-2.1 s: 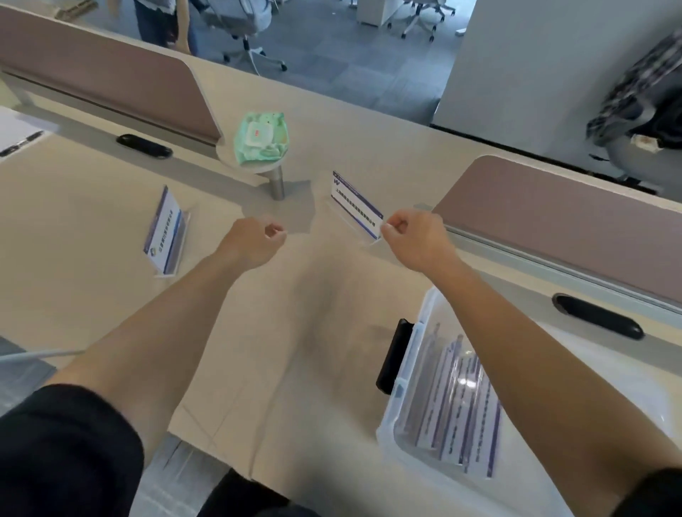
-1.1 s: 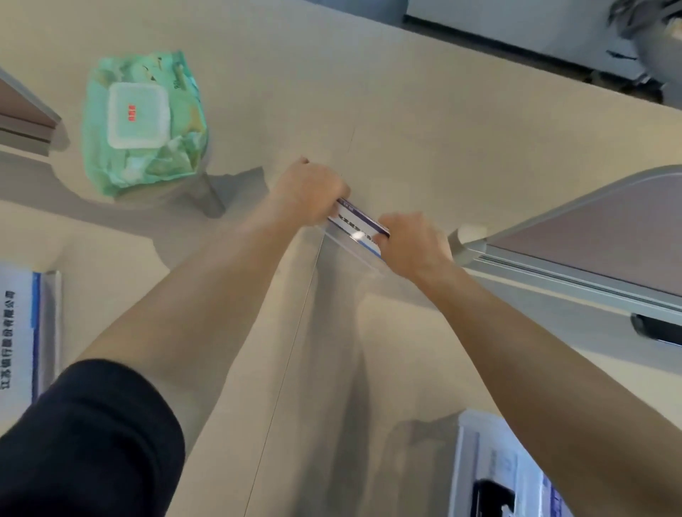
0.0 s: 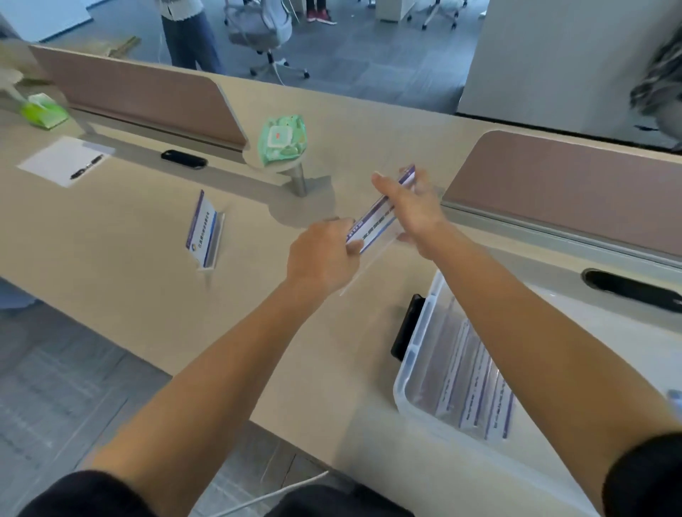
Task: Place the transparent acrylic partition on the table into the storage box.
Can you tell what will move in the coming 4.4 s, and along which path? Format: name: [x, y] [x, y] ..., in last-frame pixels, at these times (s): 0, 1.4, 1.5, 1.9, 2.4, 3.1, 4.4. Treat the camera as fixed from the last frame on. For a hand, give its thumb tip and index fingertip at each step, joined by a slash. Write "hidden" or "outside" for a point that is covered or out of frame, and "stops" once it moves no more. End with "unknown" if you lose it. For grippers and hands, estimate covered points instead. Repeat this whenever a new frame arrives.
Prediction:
acrylic sign holder with purple-edged card and long text: [378, 219] [657, 369] [652, 370] [624, 392] [597, 410] [570, 408] [557, 402]
left hand: [353, 238]/[345, 245] [676, 418]/[592, 331] [656, 418]/[590, 335] [623, 440]/[563, 353] [582, 415]/[559, 376] [436, 345]/[433, 306] [430, 344]/[432, 307]
right hand: [371, 171]/[395, 174] [632, 296]/[599, 282] [630, 302]/[601, 289] [620, 352]/[623, 332] [612, 370]/[605, 378] [555, 397]/[576, 343] [538, 437]/[545, 356]

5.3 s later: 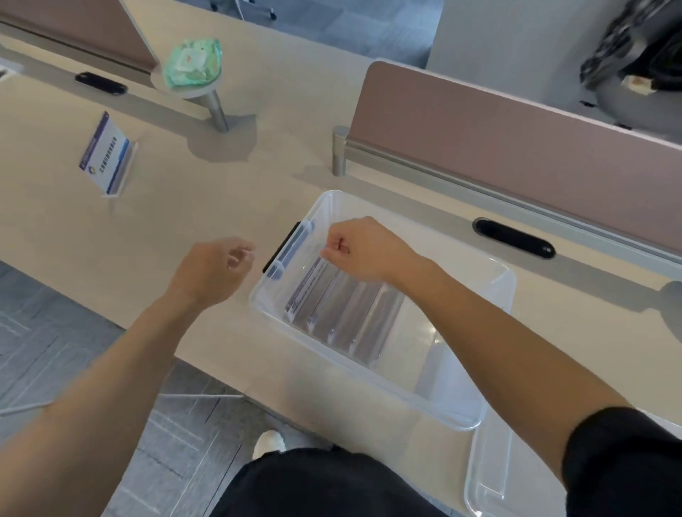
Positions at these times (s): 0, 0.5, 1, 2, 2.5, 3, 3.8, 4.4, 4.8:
acrylic sign holder with blue-striped card and round logo: [108, 155] [108, 155] [108, 155] [110, 152] [98, 140] [83, 109] [145, 174] [404, 258] [438, 263]
left hand: [249, 254]/[253, 249] [75, 305]/[88, 291] outside [98, 168]/[86, 164] [73, 156]/[73, 146] [40, 129]/[41, 113] [95, 247]/[82, 162] [399, 327]/[375, 237] [446, 326]/[439, 270]
right hand: [323, 248]/[338, 261] [120, 271]/[134, 276] [53, 215]/[66, 220] [86, 122]/[108, 114] [81, 107]/[87, 105] [43, 60]/[90, 62] [75, 86]/[132, 70] [419, 172]/[440, 148] [432, 209]/[456, 177]

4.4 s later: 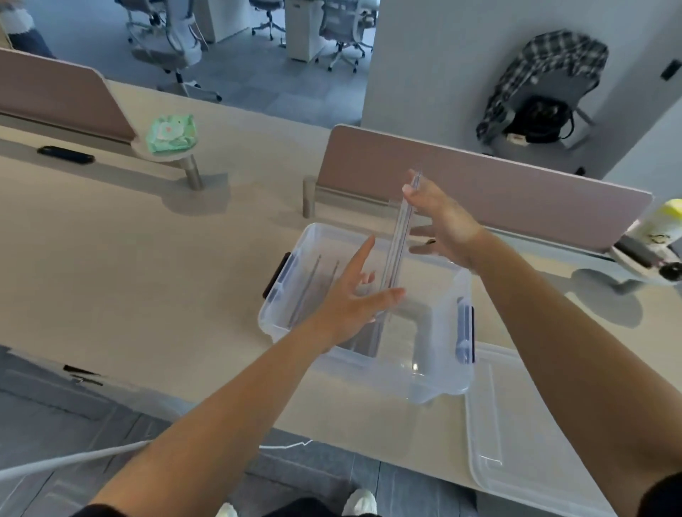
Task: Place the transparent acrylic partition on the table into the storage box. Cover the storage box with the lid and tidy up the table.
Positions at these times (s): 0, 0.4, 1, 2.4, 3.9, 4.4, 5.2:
acrylic sign holder with blue-striped card and round logo: [396, 250] [420, 255] [416, 290] [406, 324] [406, 323] [411, 321] [411, 321]
clear plastic storage box lid: [538, 432] [538, 432] [538, 432] [538, 432] [538, 432] [538, 432] [550, 441]
left hand: [409, 288]/[378, 232] [437, 292]/[423, 256] [424, 329]/[418, 295] [405, 325]/[398, 304] [387, 348]/[401, 323] [430, 313]/[439, 306] [518, 380]/[497, 344]
right hand: [401, 185]/[407, 174] [408, 216]/[418, 196] [404, 269]/[410, 241] [407, 303]/[408, 281] [409, 303]/[407, 282] [455, 276]/[455, 285] [574, 366]/[574, 353]

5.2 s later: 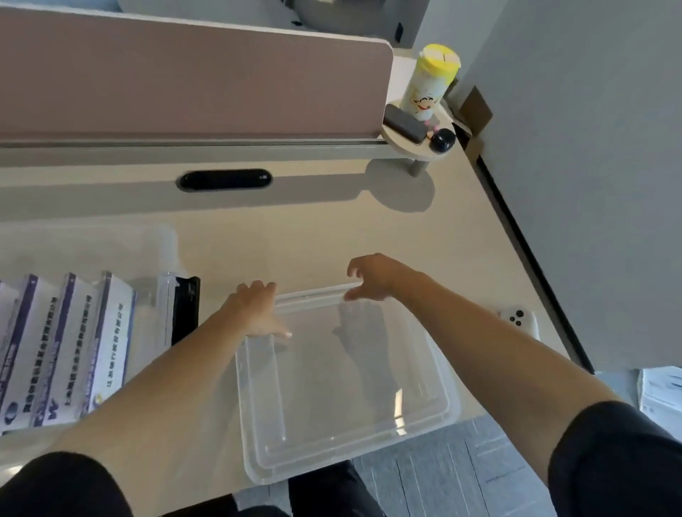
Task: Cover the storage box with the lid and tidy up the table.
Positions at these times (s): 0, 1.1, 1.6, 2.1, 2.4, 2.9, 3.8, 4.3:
clear plastic storage box lid: [343, 378] [344, 248] [337, 337] [337, 362] [367, 303] [180, 252] outside outside
left hand: [291, 338]/[273, 297] [280, 220]/[270, 195] [273, 380]/[263, 358] [274, 411]/[275, 389] [305, 347]/[304, 319] [62, 384]/[57, 350] outside outside
right hand: [343, 298]/[351, 276] [367, 208]/[372, 189] [364, 369]/[382, 340] [384, 443]/[398, 408] [412, 384]/[428, 355] [266, 337]/[278, 297] outside outside/[23, 445]

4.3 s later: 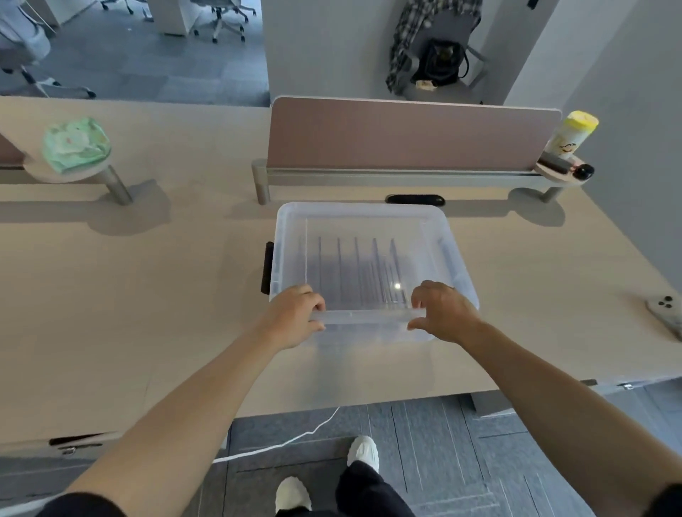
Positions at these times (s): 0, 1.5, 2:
left hand: [325, 323]/[320, 309] [365, 247]/[353, 221] [354, 244]/[340, 229]
right hand: [406, 324]/[414, 305] [381, 250]/[388, 223] [385, 243]/[390, 222]

